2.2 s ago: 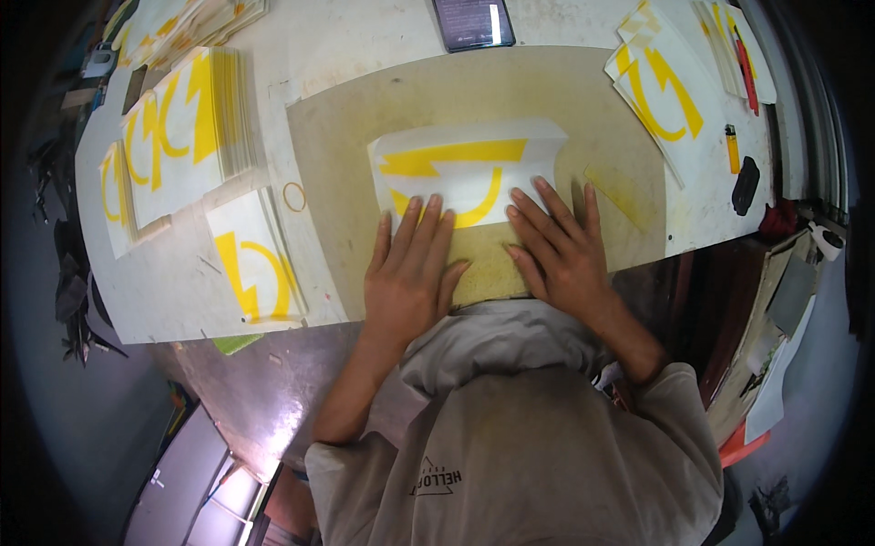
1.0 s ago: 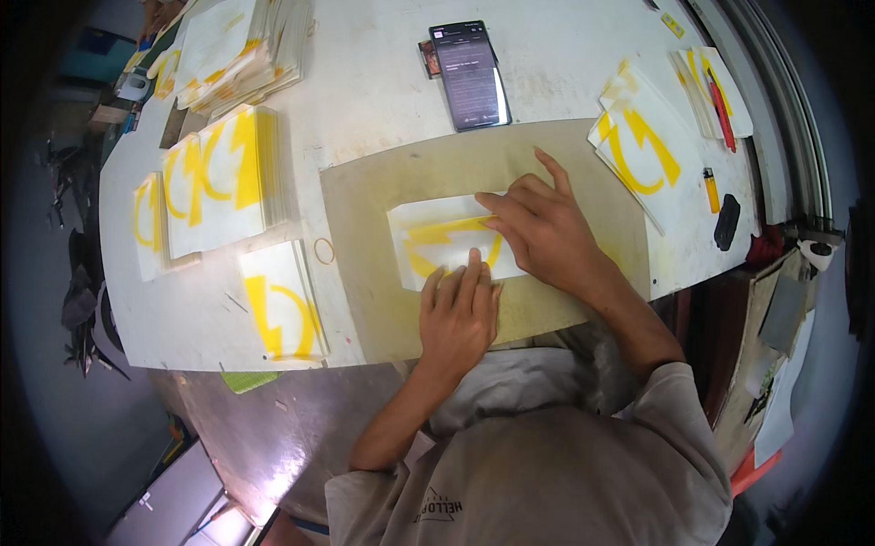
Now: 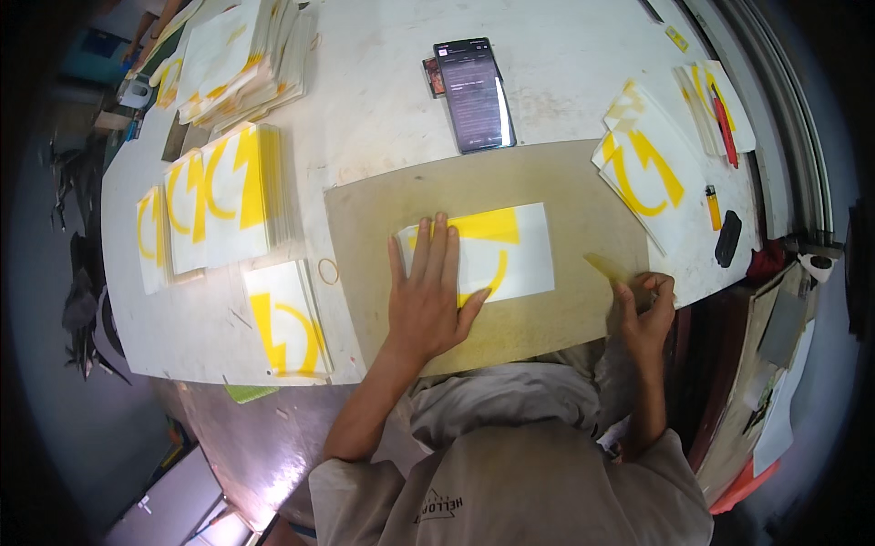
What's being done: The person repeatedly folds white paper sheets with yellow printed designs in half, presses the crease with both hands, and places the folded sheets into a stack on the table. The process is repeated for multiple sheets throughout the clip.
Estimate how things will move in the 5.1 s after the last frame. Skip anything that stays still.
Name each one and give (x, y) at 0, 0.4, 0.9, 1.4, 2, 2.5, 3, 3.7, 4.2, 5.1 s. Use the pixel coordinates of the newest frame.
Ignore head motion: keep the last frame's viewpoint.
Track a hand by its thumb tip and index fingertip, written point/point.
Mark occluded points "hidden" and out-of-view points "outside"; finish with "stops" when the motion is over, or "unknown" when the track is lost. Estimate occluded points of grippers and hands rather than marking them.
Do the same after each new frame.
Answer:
white paper sheet with yellow lightning print: (474, 254) (478, 261) (484, 270) (482, 272) (472, 294) (476, 298) (453, 275) (312, 309) (342, 331) (289, 318)
translucent yellow plastic scraper: (607, 272) (549, 204) (568, 311) (419, 314) (500, 375) (489, 349) (490, 348) (601, 269) (609, 281) (594, 284)
right hand: (617, 289)/(639, 267) (548, 233)/(553, 216) (580, 291)/(593, 272) (457, 318)/(449, 303) (530, 388)/(524, 378) (532, 352)/(514, 335) (530, 359)/(524, 339) (625, 262)/(631, 243) (616, 266)/(620, 249) (644, 222)/(652, 199)

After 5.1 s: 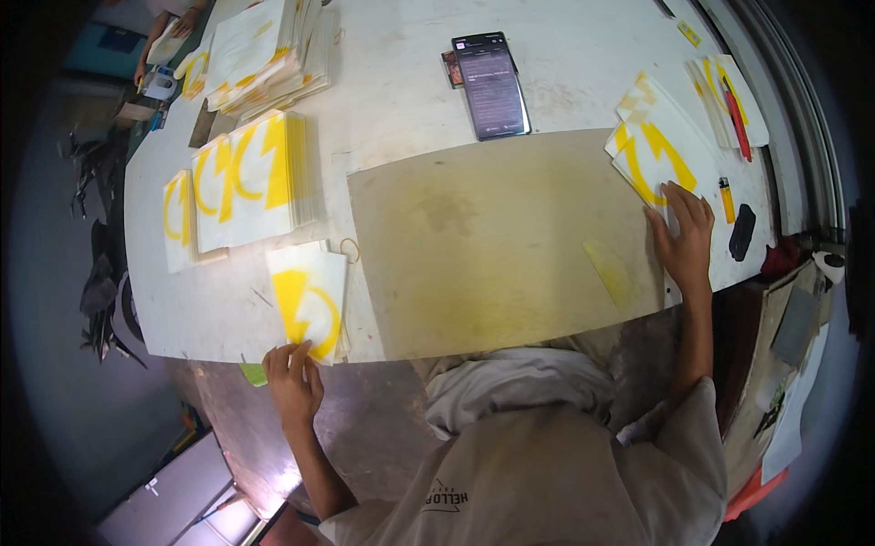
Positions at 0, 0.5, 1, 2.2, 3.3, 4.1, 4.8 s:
white paper sheet with yellow lightning print: (656, 167) (536, 228) (496, 274) (490, 275) (485, 225) (486, 239) (498, 231)
left hand: (305, 361)/(306, 344) (407, 290)/(429, 268) (429, 282)/(449, 274) (420, 282)/(447, 274) (493, 294)/(497, 266) (496, 331)/(487, 285) (479, 292)/(462, 238)
right hand: (657, 211)/(665, 188) (560, 296)/(556, 275) (576, 261)/(575, 260) (554, 272)/(535, 263) (537, 248)/(553, 207) (555, 314)/(559, 290) (464, 243)/(462, 190)

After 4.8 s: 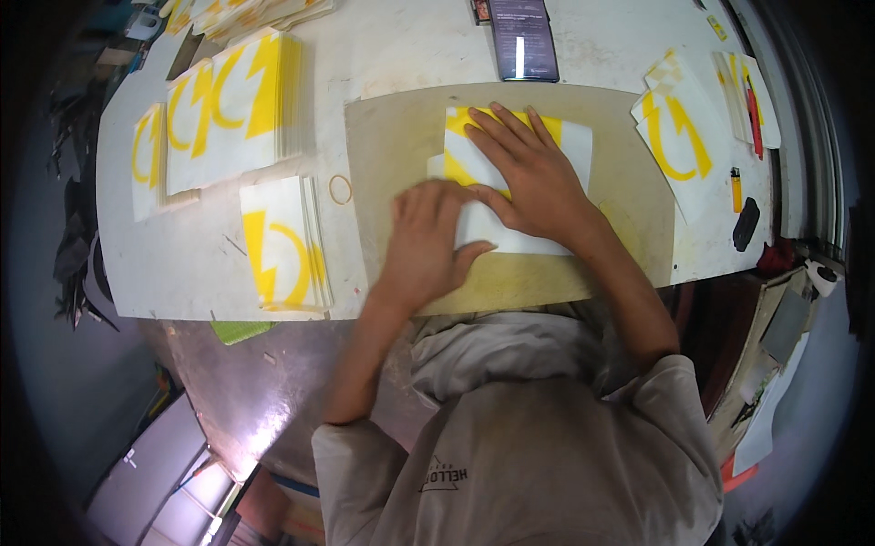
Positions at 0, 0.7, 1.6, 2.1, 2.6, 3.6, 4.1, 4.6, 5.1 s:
white paper sheet with yellow lightning print: (513, 180) (509, 178) (501, 202) (506, 199) (505, 194) (505, 195) (506, 193) (501, 196) (509, 203)
left hand: (482, 246)/(471, 184) (496, 254)/(498, 157) (446, 229)/(445, 206) (453, 232)/(472, 201) (485, 266)/(489, 235) (477, 268)/(484, 240) (500, 240)/(491, 222) (499, 241)/(484, 164) (503, 251)/(469, 176)
right hand: (471, 190)/(474, 132) (541, 237)/(539, 197) (574, 234)/(561, 211) (566, 236)/(545, 212) (545, 263)/(542, 234) (529, 264)/(526, 233) (561, 228)/(560, 222) (519, 200)/(510, 166) (623, 257)/(648, 251)

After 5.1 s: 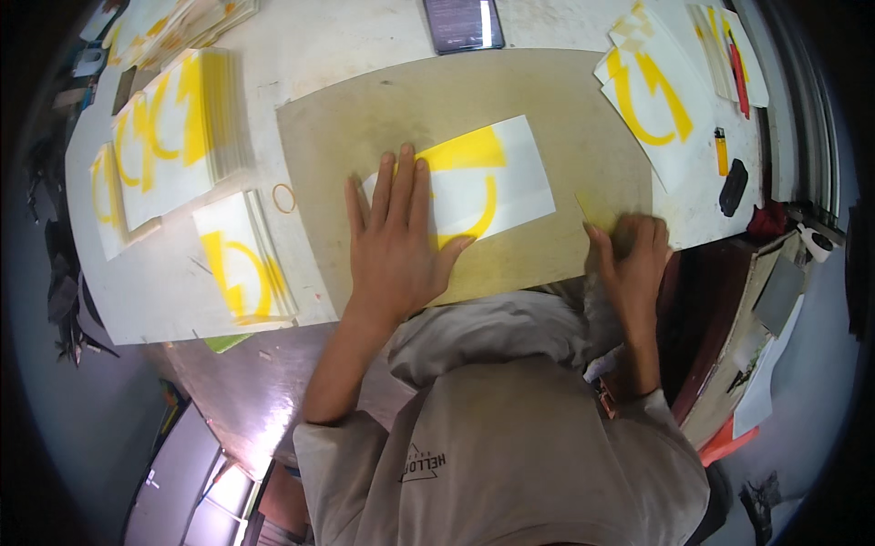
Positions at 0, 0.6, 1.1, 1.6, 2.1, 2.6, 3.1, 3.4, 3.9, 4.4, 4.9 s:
white paper sheet with yellow lightning print: (462, 186) (461, 185) (460, 185) (468, 200) (460, 205) (457, 216) (465, 221) (457, 210) (439, 188) (341, 204) (253, 253)
translucent yellow plastic scraper: (593, 214) (504, 178) (470, 170) (429, 216) (479, 304) (474, 299) (482, 304) (469, 279) (492, 270) (589, 204) (600, 211)
right hand: (597, 230)/(625, 222) (509, 193)/(507, 177) (475, 175)/(471, 155) (452, 229)/(442, 215) (512, 322)/(499, 307) (522, 295)/(501, 281) (519, 313)/(507, 301) (513, 280)/(483, 260) (518, 294)/(514, 264) (610, 203)/(615, 185) (656, 165)/(666, 148)

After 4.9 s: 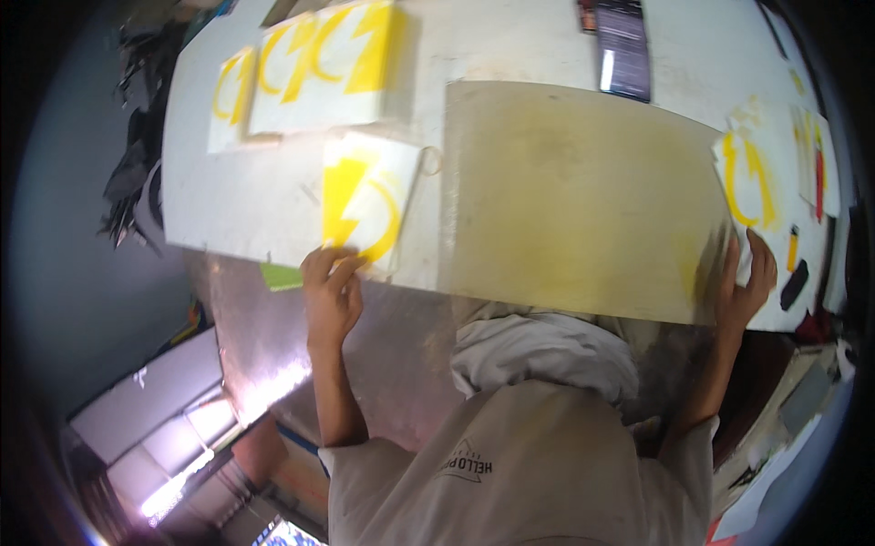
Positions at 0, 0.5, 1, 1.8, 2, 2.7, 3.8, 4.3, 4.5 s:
white paper sheet with yellow lightning print: (749, 184) (747, 187) (601, 224) (579, 238) (580, 247) (586, 236) (600, 180) (602, 196) (604, 174)
left hand: (347, 275)/(356, 258) (482, 254)/(488, 231) (551, 217)/(564, 207) (513, 219)/(534, 229) (496, 208)/(520, 221) (494, 219)/(483, 190) (551, 219)/(552, 185) (504, 151)/(535, 155) (560, 224)/(543, 164)
right hand: (738, 243)/(750, 230) (751, 218)/(755, 201) (654, 263)/(680, 238) (633, 256)/(632, 239) (652, 261)/(648, 249) (641, 223)/(614, 211) (637, 248)/(630, 223) (656, 240)/(643, 213) (637, 228)/(636, 209)

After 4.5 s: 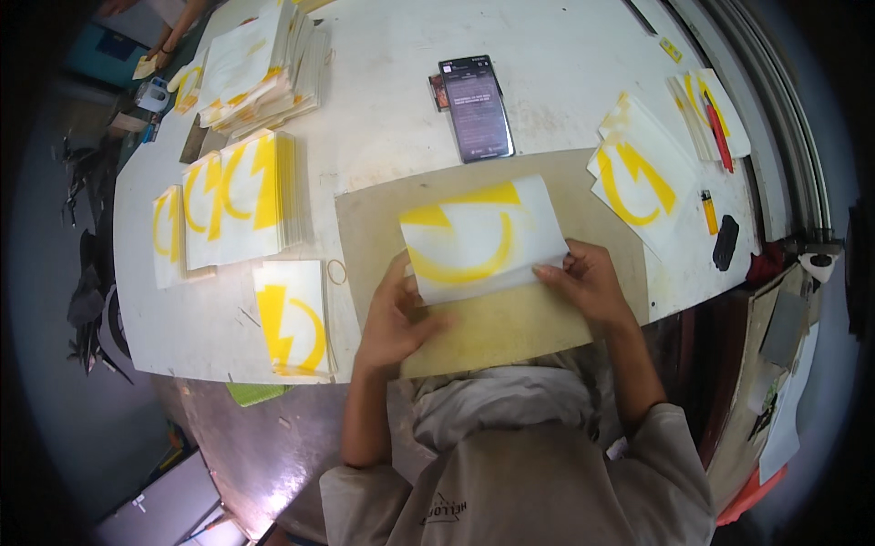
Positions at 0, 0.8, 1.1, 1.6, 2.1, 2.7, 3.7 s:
white paper sheet with yellow lightning print: (483, 240) (472, 241) (475, 248) (480, 288) (477, 289) (478, 282) (469, 258)
left hand: (455, 297)/(433, 246) (478, 309)/(481, 284) (474, 316)/(478, 298) (444, 329)/(445, 309) (447, 338)/(448, 309) (438, 324)/(438, 295) (495, 339)/(482, 298)
right hand: (535, 273)/(531, 255) (518, 298)/(513, 275) (521, 306)/(516, 281) (550, 305)/(545, 290) (549, 313)/(537, 301) (543, 308)/(532, 292) (518, 331)/(526, 297)

